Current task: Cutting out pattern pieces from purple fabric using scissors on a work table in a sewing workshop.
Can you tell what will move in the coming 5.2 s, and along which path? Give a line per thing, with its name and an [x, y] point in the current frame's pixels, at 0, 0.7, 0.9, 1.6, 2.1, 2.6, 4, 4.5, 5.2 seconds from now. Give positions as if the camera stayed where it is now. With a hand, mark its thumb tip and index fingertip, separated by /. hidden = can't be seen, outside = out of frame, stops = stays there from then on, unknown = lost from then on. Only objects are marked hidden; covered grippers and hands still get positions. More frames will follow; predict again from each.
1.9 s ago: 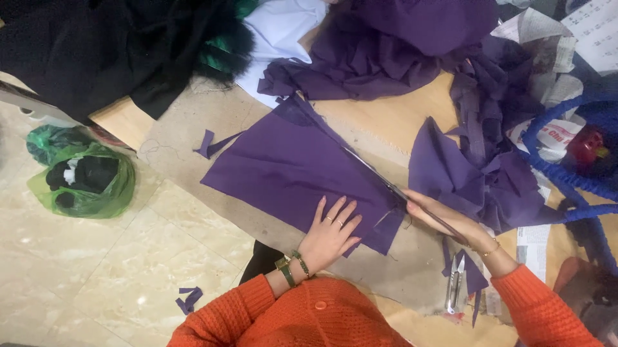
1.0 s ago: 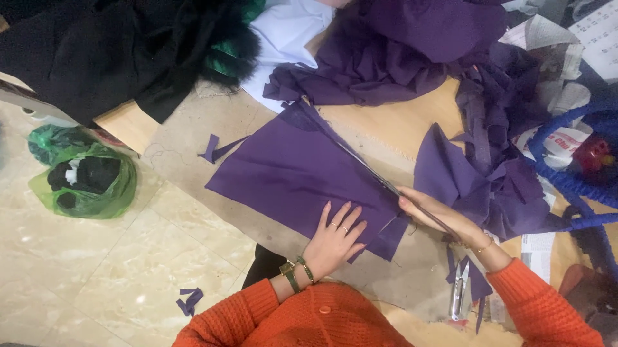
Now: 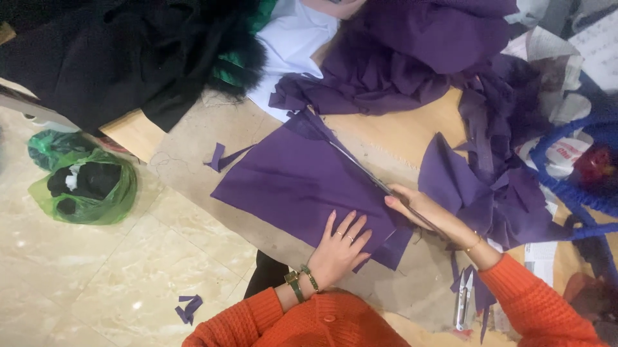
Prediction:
large metal tailor's scissors: [388, 191] [392, 161] [391, 151] [393, 142] [395, 138] [392, 138] [382, 155] [390, 157] [387, 155]
left hand: [370, 255]/[371, 231] [322, 175]/[307, 151] [320, 171]/[304, 144] [320, 169]/[306, 141] [320, 170]/[307, 141] [320, 170]/[307, 141] [320, 170]/[307, 143] [285, 105]/[287, 102] [289, 124]/[281, 118]
right hand: [383, 196]/[379, 189] [403, 166]/[377, 173] [400, 155]/[374, 158] [405, 149]/[379, 149] [406, 143]/[383, 144] [401, 148]/[378, 144] [381, 160]/[372, 164] [396, 165]/[380, 165] [393, 156]/[381, 176]

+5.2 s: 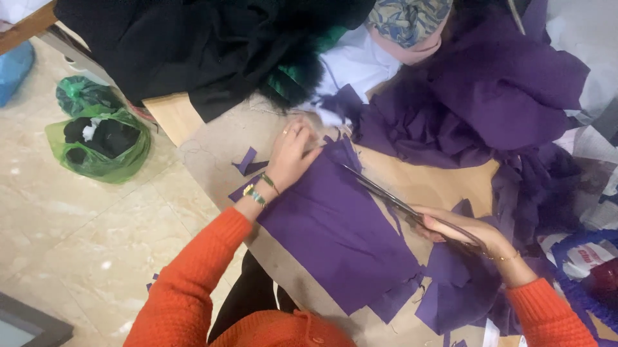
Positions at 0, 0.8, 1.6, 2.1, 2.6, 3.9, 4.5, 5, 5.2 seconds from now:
large metal tailor's scissors: [412, 212] [398, 206] [391, 212] [381, 212] [376, 211] outside outside outside outside
left hand: [321, 149]/[315, 141] [327, 182]/[327, 164] [320, 138]/[323, 131] [319, 129]/[317, 125] [319, 130]/[318, 124] [342, 277]/[348, 259] [333, 301]/[345, 301] [342, 311]/[347, 316] [345, 309]/[347, 314]
right hand: [419, 217]/[398, 228] [405, 214]/[388, 204] [394, 217]/[382, 226] [384, 211]/[380, 230] [370, 210]/[377, 230] outside outside outside outside/[392, 346]

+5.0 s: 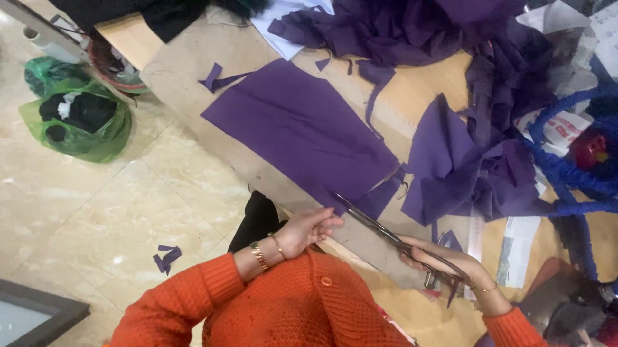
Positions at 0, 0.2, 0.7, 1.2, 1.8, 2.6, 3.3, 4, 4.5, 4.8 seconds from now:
large metal tailor's scissors: [398, 242] [397, 239] [394, 237] [389, 233] [376, 222] [393, 240] [419, 264] [398, 202] [417, 198] [410, 181]
left hand: [331, 211]/[337, 217] [335, 210]/[338, 217] [334, 211]/[337, 216] [333, 211]/[336, 216] [333, 211]/[335, 214] [322, 187]/[329, 197] [315, 211]/[315, 222] [307, 193]/[313, 181] [301, 96]/[309, 83] [304, 92]/[312, 73]
right hand: [410, 251]/[379, 237] [408, 250]/[382, 236] [405, 248]/[377, 231] [401, 245]/[374, 235] [380, 226]/[364, 222] [410, 248]/[384, 256] [460, 289]/[430, 259] [390, 224]/[403, 205] [401, 224]/[427, 210] [409, 193]/[417, 181]

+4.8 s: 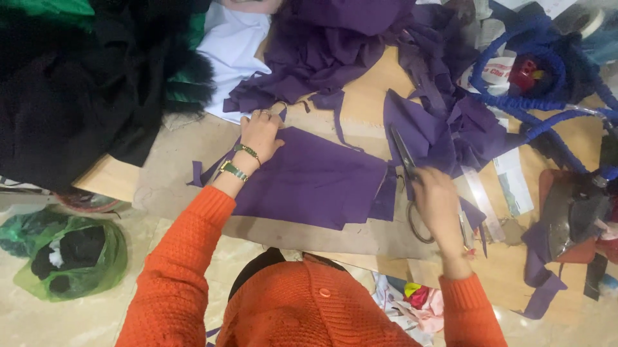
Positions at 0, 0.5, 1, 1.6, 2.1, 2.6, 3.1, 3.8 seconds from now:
purple fabric pattern piece: [307, 177] [301, 176] [304, 178] [292, 148] [286, 186] stops
left hand: [280, 142]/[279, 124] [282, 140]/[282, 128] [281, 139]/[283, 133] [247, 167]/[249, 165] [244, 225]/[246, 220] [226, 148]/[203, 129] [226, 143]/[216, 118] [252, 199]/[247, 181]
right hand: [412, 184]/[413, 170] [367, 168]/[371, 153] [372, 166]/[373, 154] [371, 194]/[364, 190] [348, 241]/[343, 234] [341, 247]/[344, 232] [341, 245]/[345, 231] [320, 213]/[319, 204]

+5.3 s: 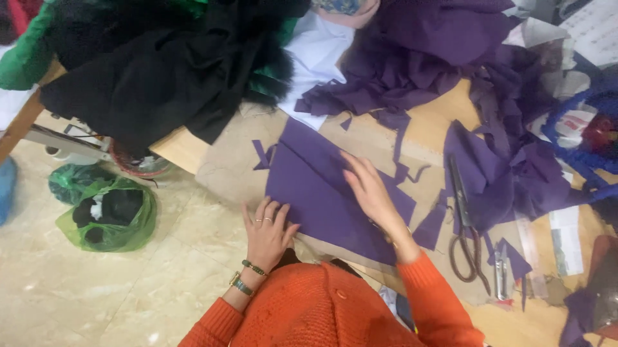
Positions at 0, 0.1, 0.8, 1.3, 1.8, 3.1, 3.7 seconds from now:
large metal tailor's scissors: [464, 220] [464, 220] [466, 221] [498, 242] [471, 248] [459, 232] [482, 234]
left hand: [301, 225]/[289, 205] [312, 223]/[301, 200] [386, 222]/[378, 197] [404, 217]/[402, 217] [397, 222]/[396, 222] [396, 224]/[387, 212] [398, 236]/[386, 206]
right hand: [347, 173]/[343, 152] [388, 198]/[388, 177] [469, 265]/[478, 244] [498, 270]/[483, 252] [494, 262]/[461, 249] [482, 245]/[451, 230] [514, 251]/[472, 241]

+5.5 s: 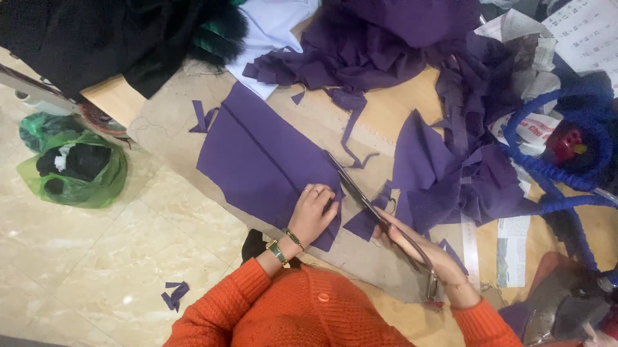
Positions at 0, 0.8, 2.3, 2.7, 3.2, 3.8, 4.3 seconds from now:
large metal tailor's scissors: [378, 215] [378, 210] [390, 180] stops
purple fabric pattern piece: [270, 167] [270, 168] [280, 176] [278, 178] [280, 148] [275, 156] [276, 155]
left hand: [336, 202]/[333, 199] [337, 204]/[333, 201] [270, 141]/[282, 121] [266, 136]/[276, 125] [229, 147]/[229, 150] [250, 174]/[261, 162] [238, 171]/[237, 146]
right hand: [411, 219]/[378, 207] [383, 216]/[373, 200] [374, 209]/[380, 191] [338, 199]/[348, 191] [341, 218]/[335, 209] [317, 213]/[310, 199] [325, 230]/[321, 220]

